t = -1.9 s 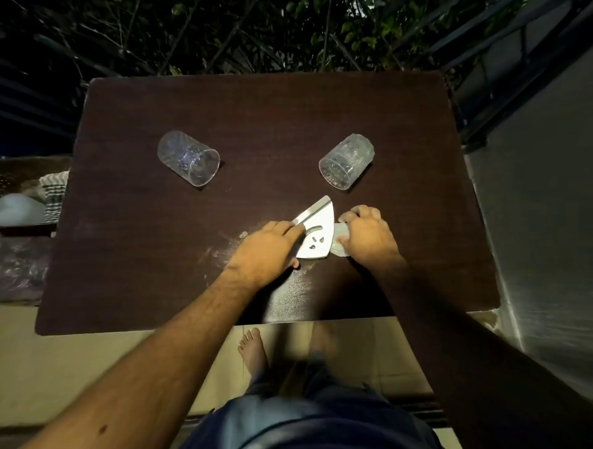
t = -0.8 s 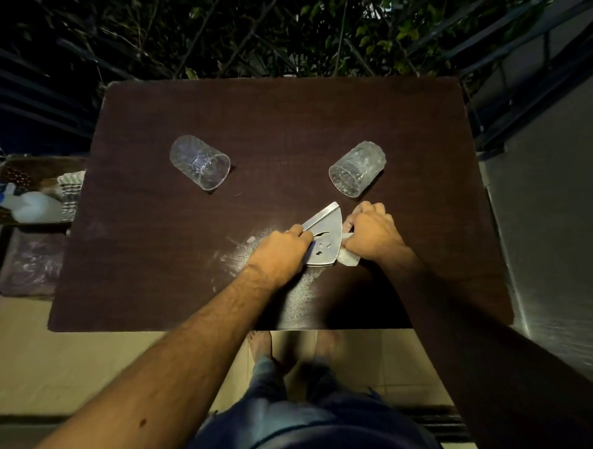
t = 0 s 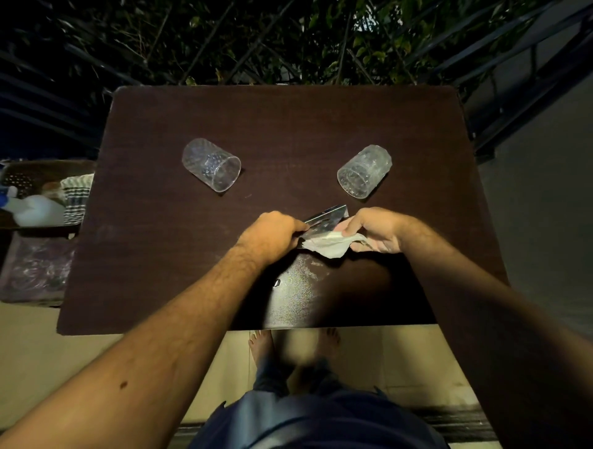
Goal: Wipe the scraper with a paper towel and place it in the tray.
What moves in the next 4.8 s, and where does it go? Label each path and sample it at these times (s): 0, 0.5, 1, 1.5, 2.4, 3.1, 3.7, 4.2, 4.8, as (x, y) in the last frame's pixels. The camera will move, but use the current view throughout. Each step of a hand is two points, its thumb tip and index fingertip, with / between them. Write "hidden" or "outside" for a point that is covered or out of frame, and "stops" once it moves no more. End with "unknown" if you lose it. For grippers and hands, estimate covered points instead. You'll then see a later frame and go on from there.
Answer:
fan-shaped metal holder (scraper): (323, 227) (314, 224) (315, 217) (317, 217) (318, 223) (314, 224) (308, 224) (277, 211) (166, 205)
white paper towel: (333, 243) (323, 223) (315, 210) (316, 208) (312, 215) (309, 218) (309, 219) (285, 210) (199, 202)
left hand: (297, 236)/(309, 225) (288, 225)/(299, 223) (303, 233)/(308, 193) (302, 207)/(306, 204) (295, 220)/(299, 209) (291, 221)/(293, 209) (288, 232)/(279, 203) (257, 221)/(260, 196) (154, 216)/(154, 187)
right hand: (346, 238)/(331, 235) (337, 219)/(333, 215) (332, 206)/(326, 201) (319, 189)/(319, 201) (331, 218)/(326, 216) (344, 220)/(334, 220) (343, 228)/(329, 204) (303, 216)/(296, 201) (203, 209)/(198, 191)

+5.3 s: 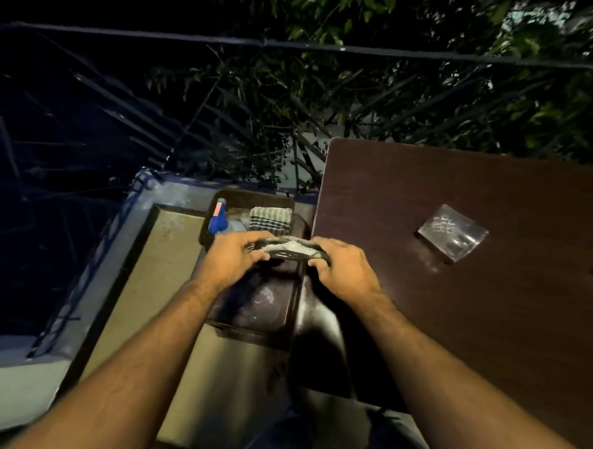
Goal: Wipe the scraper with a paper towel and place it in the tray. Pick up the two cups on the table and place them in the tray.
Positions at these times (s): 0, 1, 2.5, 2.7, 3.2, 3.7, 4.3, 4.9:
fan-shaped metal holder (scraper): (288, 252) (235, 270) (245, 271) stops
white paper towel: (290, 246) (235, 268) hidden (237, 268) stops
clear glass cup: (452, 233) (452, 233) (452, 233) (452, 233) (452, 233) (452, 233) (464, 221) (477, 231)
left hand: (266, 258)/(270, 236) (216, 273)/(220, 259) (268, 257)/(252, 232) (310, 248)/(298, 217) (429, 241)/(429, 208) (486, 227)/(461, 198) (490, 214)/(438, 206) (503, 252)/(477, 213)
right hand: (313, 261)/(308, 243) (250, 278)/(250, 265) (315, 225)/(321, 223) (367, 220)/(374, 212) (501, 213)/(504, 206) (581, 230)/(581, 226) (583, 240)/(584, 235) outside

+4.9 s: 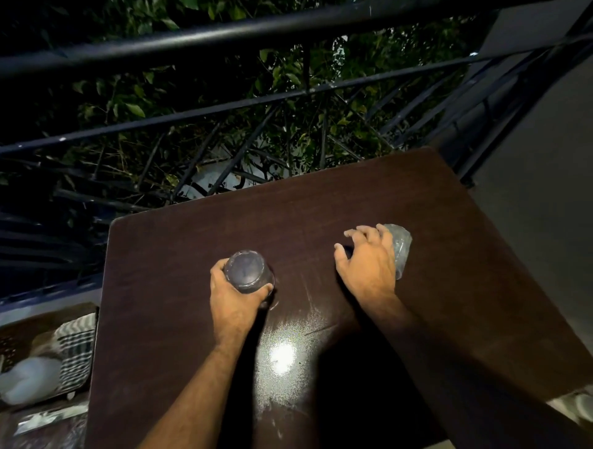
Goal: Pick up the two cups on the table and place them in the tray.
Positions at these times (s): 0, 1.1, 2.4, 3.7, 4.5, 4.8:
clear glass cup: (249, 275) (236, 280) (62, 353) outside outside outside
clear glass cup: (397, 248) (347, 248) (206, 301) (70, 444) (63, 442) (63, 444)
left hand: (274, 288)/(234, 262) (261, 291)/(223, 268) (94, 365)/(44, 334) outside outside outside
right hand: (340, 245)/(348, 233) (324, 252)/(364, 231) (167, 321)/(204, 283) outside/(51, 432) outside/(61, 416) (39, 379)/(39, 357)

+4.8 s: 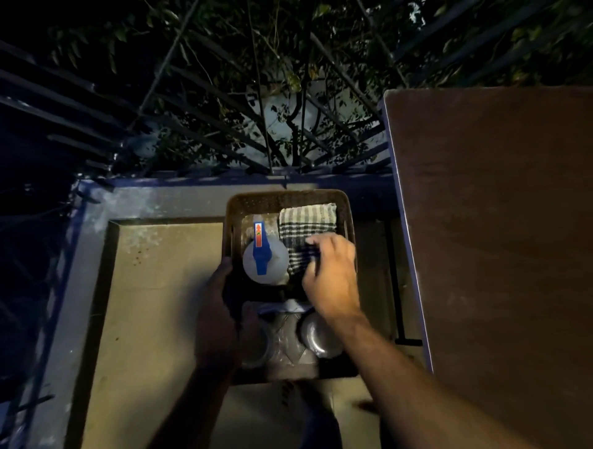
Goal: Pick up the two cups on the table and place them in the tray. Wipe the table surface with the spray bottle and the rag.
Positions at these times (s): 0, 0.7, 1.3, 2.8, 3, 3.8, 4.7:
spray bottle with blue nozzle: (264, 256) (262, 253) (384, 256) outside outside outside outside
black and white checkered rag: (307, 233) (307, 231) (478, 249) outside outside outside outside
left hand: (248, 300)/(225, 264) (276, 246)/(275, 242) (460, 230)/(439, 194) outside outside outside outside
right hand: (314, 263)/(310, 238) (313, 245)/(310, 220) (494, 268)/(466, 226) outside outside outside outside

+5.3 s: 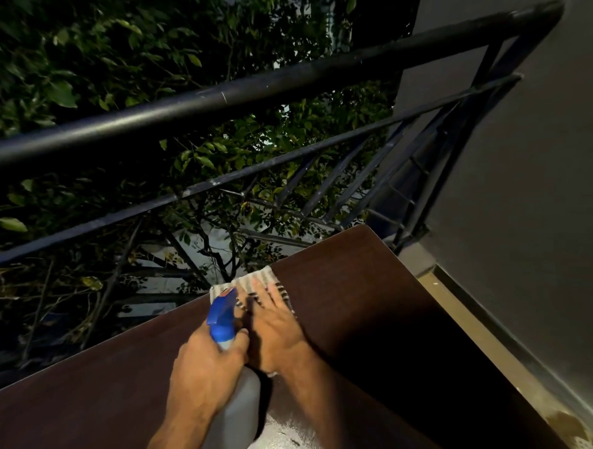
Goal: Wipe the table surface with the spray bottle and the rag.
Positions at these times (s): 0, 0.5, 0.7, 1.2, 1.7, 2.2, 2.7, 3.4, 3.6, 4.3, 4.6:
spray bottle with blue nozzle: (232, 389) outside outside outside outside outside outside outside outside outside hidden
black and white checkered rag: (252, 304) (367, 280) (347, 293) (142, 430) (82, 438) (36, 443) outside outside outside outside outside
left hand: (241, 330)/(232, 341) (199, 400)/(182, 428) outside outside outside outside outside outside outside outside outside
right hand: (237, 341)/(225, 300) (340, 278)/(351, 253) (319, 291)/(329, 263) outside/(109, 436) outside/(55, 425) outside/(13, 408) outside outside outside outside outside

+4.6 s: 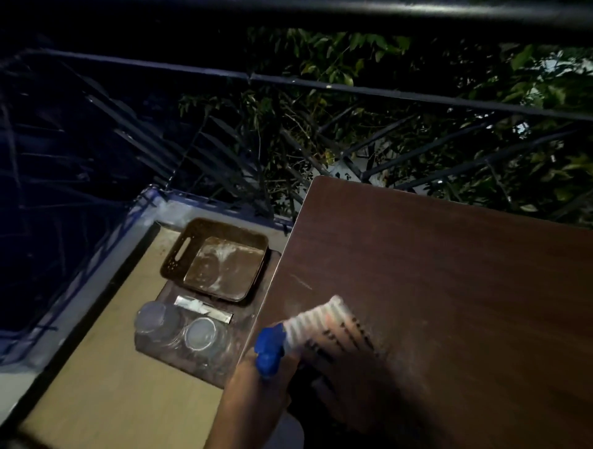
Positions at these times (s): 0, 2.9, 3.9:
spray bottle with blue nozzle: (276, 407) outside (467, 379)
black and white checkered rag: (331, 343) outside outside
left hand: (298, 351)/(295, 362) outside (540, 348)/(480, 354)
right hand: (314, 384)/(295, 339) outside/(527, 427) outside

